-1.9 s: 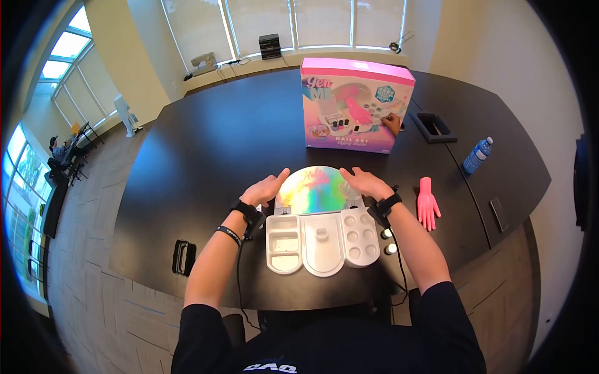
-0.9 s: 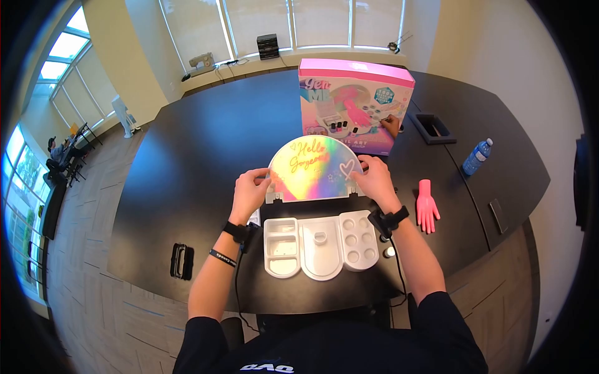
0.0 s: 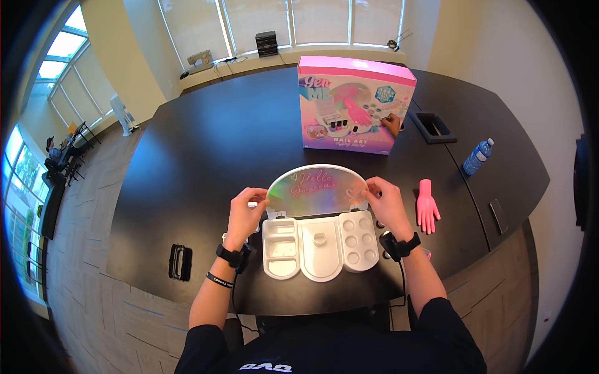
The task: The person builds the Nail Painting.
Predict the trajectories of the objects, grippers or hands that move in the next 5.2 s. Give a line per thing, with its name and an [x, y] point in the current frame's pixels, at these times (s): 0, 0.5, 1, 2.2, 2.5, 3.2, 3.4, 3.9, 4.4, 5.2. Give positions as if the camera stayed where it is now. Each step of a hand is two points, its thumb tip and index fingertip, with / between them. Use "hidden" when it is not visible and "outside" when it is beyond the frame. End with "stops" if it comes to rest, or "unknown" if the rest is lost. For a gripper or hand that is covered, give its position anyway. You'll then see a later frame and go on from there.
holographic semicircular mirror panel: [316, 190] [316, 197] [317, 202] stops
left hand: [267, 199]/[267, 191] [268, 205]/[267, 198] [268, 209]/[268, 202] [270, 216]/[270, 213] [269, 215]/[270, 214] [269, 215]/[268, 213] [269, 215]/[268, 213] [270, 218]/[272, 205] [254, 223]/[253, 203] [259, 248]/[260, 233]
right hand: [362, 190]/[364, 184] [362, 197]/[363, 191] [362, 201]/[364, 195] [364, 209]/[366, 206] [364, 209]/[365, 206] [365, 210]/[365, 208] [364, 210]/[365, 208] [364, 208]/[364, 197] [409, 191]/[411, 187] [419, 206]/[432, 193]

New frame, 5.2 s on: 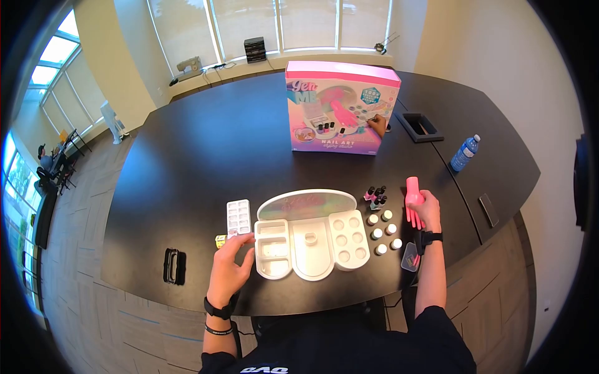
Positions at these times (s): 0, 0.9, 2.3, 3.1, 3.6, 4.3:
pink mannequin hand: [414, 200] [416, 198] [328, 237] [313, 241] stops
left hand: [252, 249]/[252, 233] [256, 250]/[257, 236] [317, 275]/[315, 233] [301, 273]/[303, 235] stops
right hand: [408, 203]/[421, 190] [410, 201]/[425, 186] [317, 248]/[332, 218] [318, 247]/[321, 225] stops

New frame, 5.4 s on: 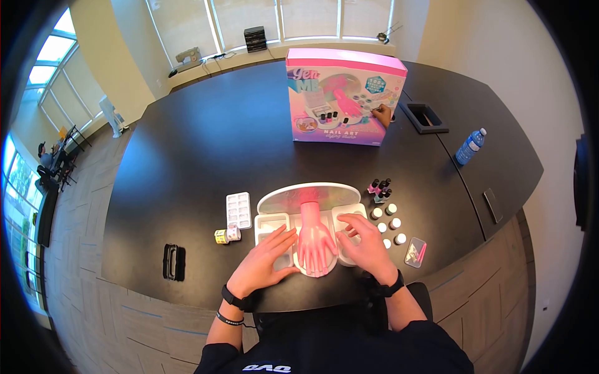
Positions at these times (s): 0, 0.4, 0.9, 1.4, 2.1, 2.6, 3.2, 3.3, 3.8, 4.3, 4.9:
white rectangular tray of fake nails: [239, 210] [239, 210] [239, 210] [244, 206] [242, 196] [238, 195] [253, 209] [255, 209] [264, 211] [268, 212] [272, 213]
left hand: [297, 269]/[297, 233] [272, 249]/[269, 232] [243, 213]/[235, 200] [250, 210]/[238, 192] [251, 205]/[235, 178] [252, 201]/[229, 175] [271, 212]/[243, 189] [273, 213]/[245, 190] [281, 215]/[252, 194] [282, 216]/[255, 196] [279, 220]/[260, 199]
right hand: [337, 233]/[339, 216] [348, 233]/[348, 221] [357, 232]/[358, 222] [358, 232]/[359, 224] stops

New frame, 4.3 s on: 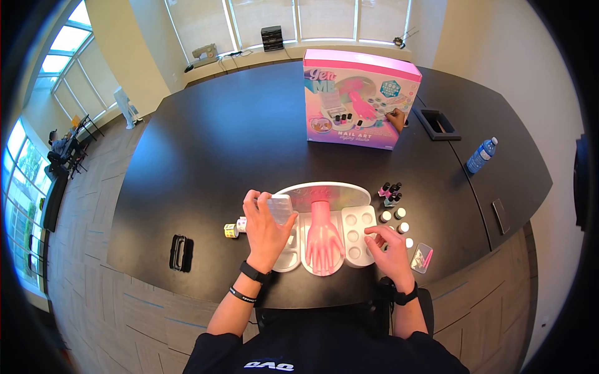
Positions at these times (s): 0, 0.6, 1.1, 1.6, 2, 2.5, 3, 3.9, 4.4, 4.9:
yellow sticker roll: [230, 230] [230, 230] [230, 230] [230, 230] [231, 231] [230, 231] [231, 231] [276, 237] stops
left hand: [293, 213]/[267, 192] [289, 217]/[272, 195] [283, 218]/[266, 194] [241, 228]/[229, 197] [232, 239]/[229, 215] [232, 237]/[231, 222] [234, 237]/[231, 223] [273, 241]/[277, 228] [273, 244]/[275, 235] [272, 243]/[275, 234]

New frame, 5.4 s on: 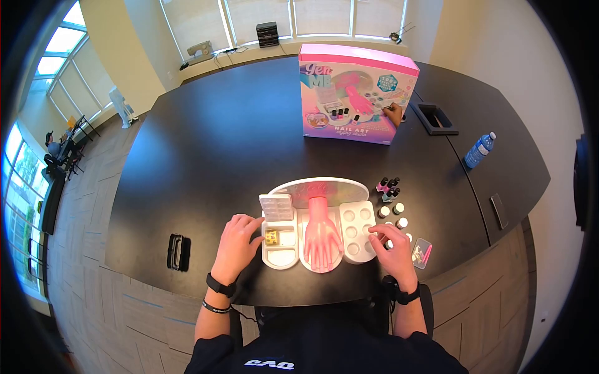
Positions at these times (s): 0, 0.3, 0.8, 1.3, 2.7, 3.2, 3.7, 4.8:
pale pink sticker roll: [240, 221] [241, 222] [240, 221] [240, 221] [286, 234] stops
left hand: [261, 237]/[262, 218] [242, 229]/[241, 208] [240, 232]/[242, 207] [241, 229]/[241, 211] [286, 242]/[287, 227] [283, 241]/[289, 228] [281, 239]/[284, 229] [278, 237]/[277, 230]

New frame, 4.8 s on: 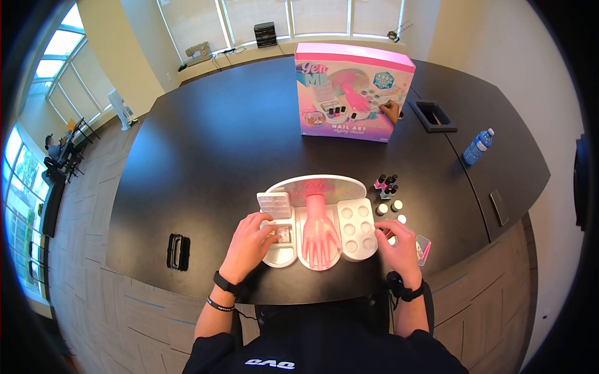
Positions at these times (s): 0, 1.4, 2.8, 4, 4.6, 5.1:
pink nail polish bottle with black cap: [379, 181] [380, 181] [343, 218] [271, 239] [263, 251] [263, 252]
left hand: [276, 235]/[275, 228] [258, 237]/[255, 227] [301, 243]/[302, 221] [274, 243]/[275, 229] [267, 253]/[265, 245] [268, 253]/[265, 246]
right hand: [376, 231]/[377, 223] [383, 178]/[381, 170] [347, 217]/[348, 202] [349, 205]/[349, 191] [385, 175]/[385, 165] [391, 177]/[391, 171]

